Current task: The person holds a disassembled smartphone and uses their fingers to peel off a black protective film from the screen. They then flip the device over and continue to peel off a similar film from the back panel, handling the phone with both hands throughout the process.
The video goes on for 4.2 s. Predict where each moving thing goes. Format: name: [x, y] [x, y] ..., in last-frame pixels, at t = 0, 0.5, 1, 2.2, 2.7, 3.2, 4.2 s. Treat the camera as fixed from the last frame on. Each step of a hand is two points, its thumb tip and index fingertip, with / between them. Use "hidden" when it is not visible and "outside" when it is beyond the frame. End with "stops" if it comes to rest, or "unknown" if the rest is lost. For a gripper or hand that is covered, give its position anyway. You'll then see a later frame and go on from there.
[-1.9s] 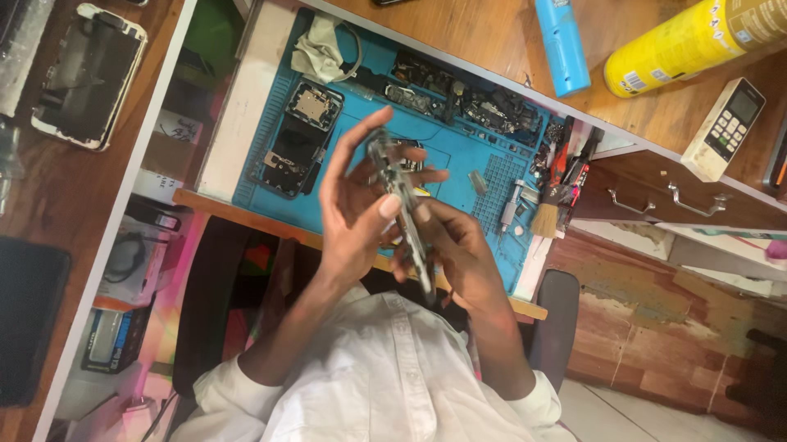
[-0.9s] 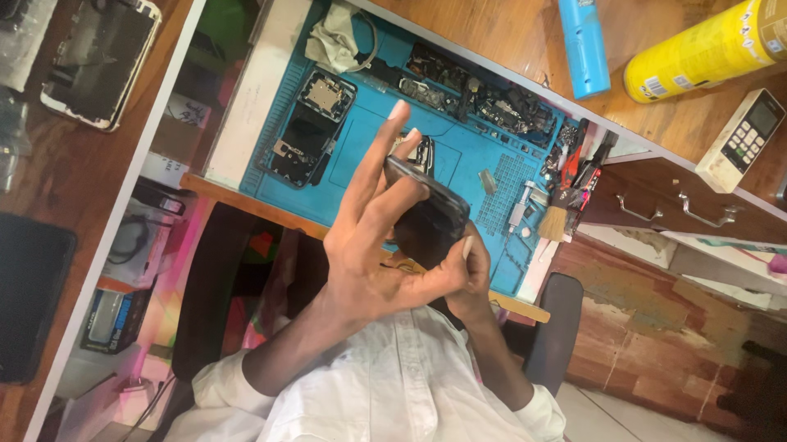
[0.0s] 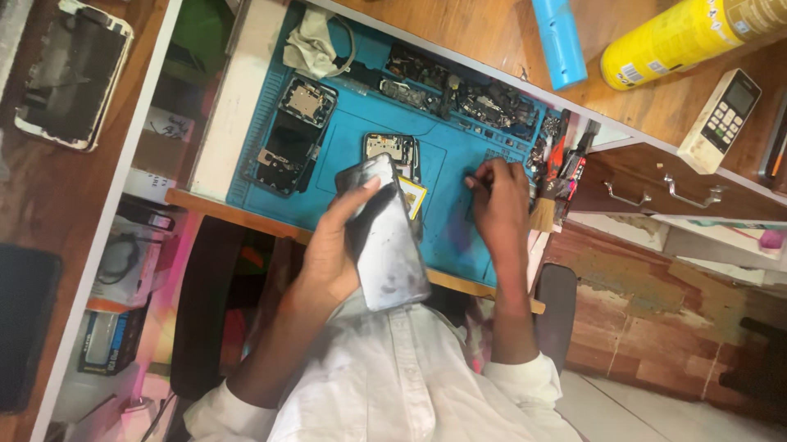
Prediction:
cracked phone display panel with silver backing: [382, 232] [398, 248] [397, 246] [389, 254] [392, 253] [398, 256] [404, 268]
silver phone midframe with black dotted sheet: [382, 233] [398, 249] [397, 248] [389, 254] [392, 253] [398, 256] [404, 268]
small thin metal blade: [471, 179] [488, 186] [460, 188] [450, 206] [443, 210] [446, 219] hidden
left hand: [375, 179]/[395, 179] [352, 188]/[400, 158] [342, 170]/[422, 174] [334, 180]/[422, 194] [338, 195]/[427, 197] [362, 218]/[434, 209] [370, 200]/[451, 213]
right hand: [474, 181]/[482, 175] [490, 190]/[491, 177] [457, 196]/[463, 174] [457, 212]/[466, 193] [454, 220]/[466, 208] [466, 228]/[469, 215] [469, 232]/[479, 217]

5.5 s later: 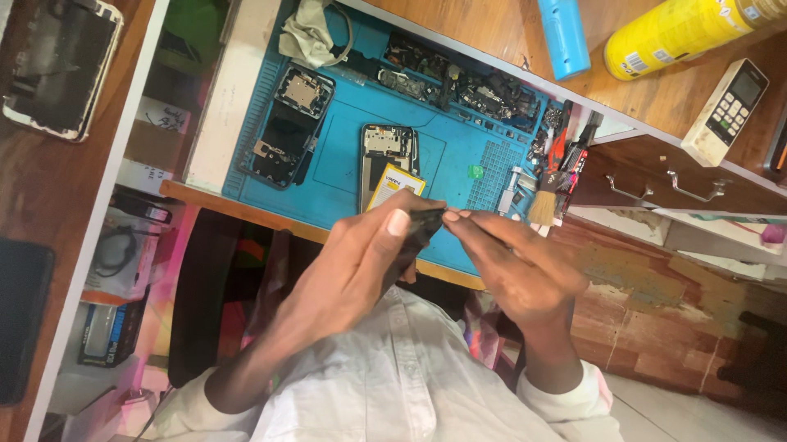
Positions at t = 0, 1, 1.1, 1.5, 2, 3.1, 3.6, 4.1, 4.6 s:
cracked phone display panel with silver backing: [413, 243] [476, 224] [483, 224] [467, 248] [505, 208] [490, 212] [484, 217] [453, 215] [435, 206]
silver phone midframe with black dotted sheet: [413, 243] [476, 224] [483, 224] [467, 248] [508, 206] [492, 210] [486, 214] [457, 213] [439, 204]
small thin metal blade: hidden hidden hidden hidden [560, 185] hidden [541, 196] [474, 202] hidden
left hand: [400, 209]/[438, 219] [476, 197]/[507, 198] [479, 200]/[507, 200] [478, 205]/[507, 226] [529, 243]/[533, 170] [517, 232]/[514, 191] [505, 220]/[488, 191] [482, 225]/[458, 196] [446, 208]/[432, 178]
right hand: [457, 227]/[460, 216] [516, 225]/[517, 211] [512, 226]/[522, 218] [524, 235]/[520, 215] [557, 229]/[554, 196] [543, 214]/[527, 189] [548, 200]/[555, 176] [496, 204]/[489, 189] [463, 225]/[460, 209]

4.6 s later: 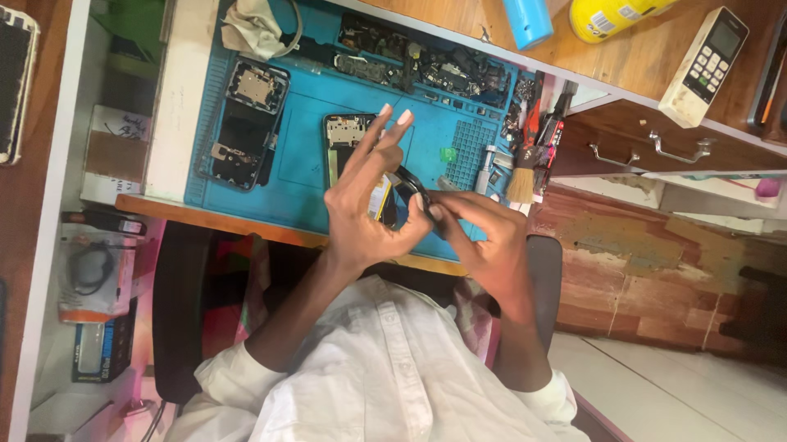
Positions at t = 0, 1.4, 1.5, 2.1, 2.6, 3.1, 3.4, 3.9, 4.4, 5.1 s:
cracked phone display panel with silver backing: [406, 194] [391, 181] [393, 187] [410, 188] [397, 200] [403, 208] [344, 200] [355, 206] [417, 265] [441, 281]
silver phone midframe with black dotted sheet: [411, 192] [398, 181] [401, 185] [431, 191] [423, 210] [428, 218] [394, 216] [400, 222] [442, 285] [465, 292]
left hand: [418, 195]/[400, 165] [420, 199]/[385, 115] [421, 207]/[388, 117] [420, 209]/[407, 132] [413, 189]/[415, 153] [412, 204]/[419, 173] [372, 180]/[362, 155] [382, 186]/[388, 170] [444, 274]/[427, 219] [424, 265]/[446, 235]
right hand: [440, 211]/[435, 194] [407, 205]/[405, 154] [410, 208]/[407, 155] [426, 207]/[436, 162] [409, 254]/[436, 175] [416, 258]/[433, 179] [418, 287]/[436, 170] [400, 263]/[428, 191] [405, 254]/[444, 204] [441, 235]/[459, 219]

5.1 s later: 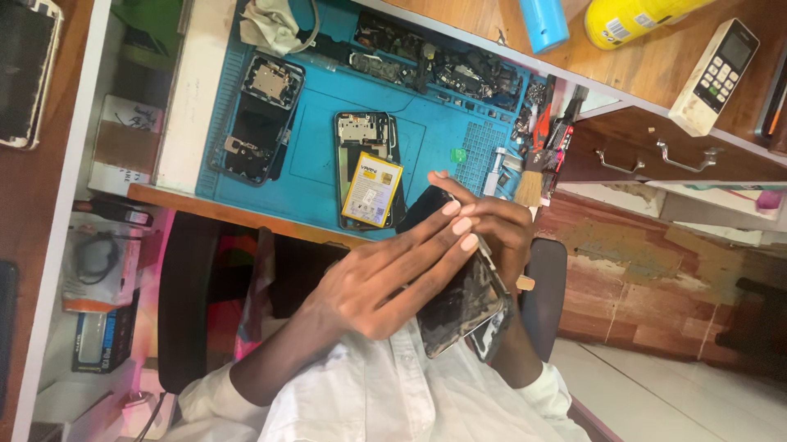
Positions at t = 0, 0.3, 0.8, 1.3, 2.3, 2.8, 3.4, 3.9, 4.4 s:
cracked phone display panel with silver backing: [450, 280] [448, 220] [409, 180] [398, 179] [388, 177] [390, 173] [368, 192] [344, 209] [341, 215]
silver phone midframe with black dotted sheet: [473, 292] [461, 219] [441, 186] [452, 185] [444, 181] [438, 180] [439, 205] [490, 209] [467, 215]
left hand: [434, 264]/[458, 234] [440, 245]/[437, 164] [430, 207]/[414, 152] [405, 236]/[410, 180] [434, 240]/[438, 212] [426, 230]/[431, 214] [392, 190]/[353, 126] [362, 173]/[340, 151] [347, 163]/[325, 153]
right hand: [451, 234]/[469, 220] [428, 265]/[449, 189] [423, 243]/[452, 160] [463, 227]/[454, 176] [462, 207]/[439, 199] [452, 203]/[438, 205] [456, 199]/[447, 179] [503, 177]/[497, 166] [480, 190]/[476, 175]

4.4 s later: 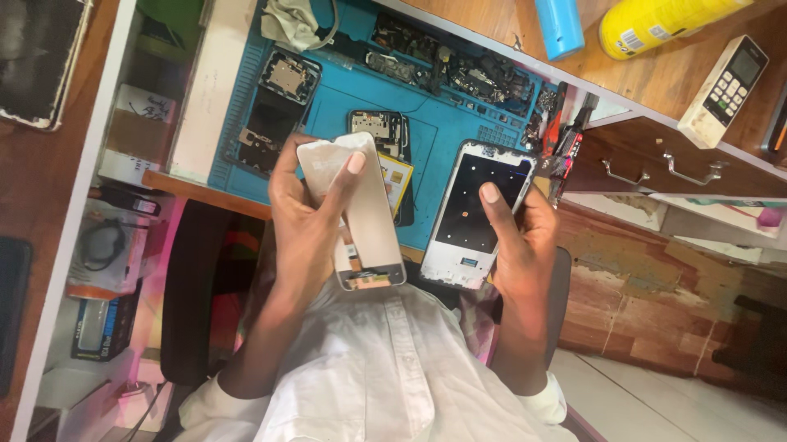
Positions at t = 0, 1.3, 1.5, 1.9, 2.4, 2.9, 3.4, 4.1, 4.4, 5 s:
cracked phone display panel with silver backing: [352, 211] hidden hidden hidden [428, 102] [426, 44] outside stops
silver phone midframe with black dotted sheet: [478, 215] [453, 186] [451, 184] [449, 191] [449, 191] [449, 191] [449, 191] [446, 195] [428, 217] [434, 276]
left hand: [360, 160]/[338, 149] [435, 236]/[393, 239] [436, 236]/[398, 232] [408, 177]/[390, 159] [337, 154]/[361, 150] [396, 208]/[394, 201] [411, 209]/[409, 197] [425, 173]/[406, 117] [374, 160]/[449, 112] [345, 147]/[496, 174]
right hand: [490, 193]/[485, 178] [460, 170]/[478, 152] [456, 167]/[477, 146] [423, 236]/[409, 212] [441, 166]/[434, 149] [441, 102]/[437, 99] [483, 102]/[476, 82] [421, 229]/[481, 158] [504, 187]/[513, 157] [458, 217]/[461, 202]

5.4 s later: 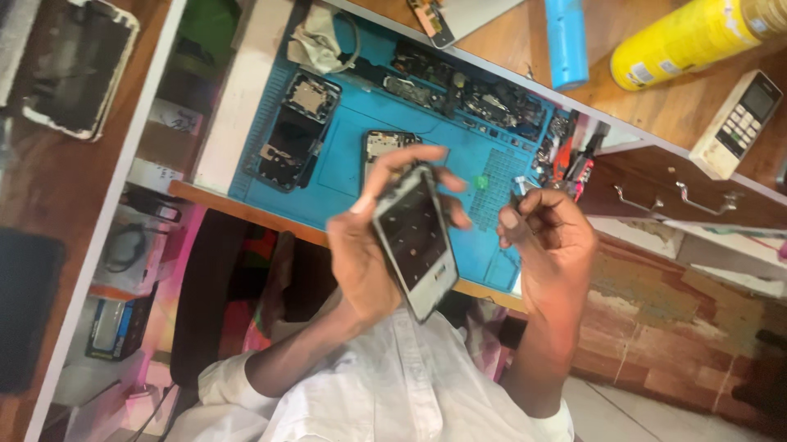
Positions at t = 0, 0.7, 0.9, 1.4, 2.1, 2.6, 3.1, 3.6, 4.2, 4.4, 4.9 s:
silver phone midframe with black dotted sheet: [416, 242] [416, 227] [411, 227] [409, 228] [415, 225] [414, 222] [418, 229] [421, 232] [425, 229] [430, 252] [441, 263]
small thin metal blade: [516, 201] [422, 193] [417, 190] [414, 193] [417, 200] [409, 203] [414, 208] [420, 210] [419, 217] [419, 219] [435, 223]
left hand: [360, 194]/[436, 165] [342, 175]/[429, 182] [343, 177]/[427, 185] [349, 179]/[425, 192] [386, 180]/[424, 194] [389, 185]/[417, 196] [395, 191]/[426, 200] [400, 190]/[431, 200] [399, 194]/[427, 208] [406, 187]/[438, 207] [415, 183]/[449, 212]
right hand: [506, 214]/[519, 203] [422, 225]/[431, 204] [417, 222]/[426, 196] [415, 223]/[422, 198] [419, 223]/[431, 201] [406, 233]/[413, 212] [420, 231]/[431, 212] [424, 237]/[430, 215] [408, 254]/[410, 234] [424, 238]/[429, 216] [442, 243]/[451, 218]

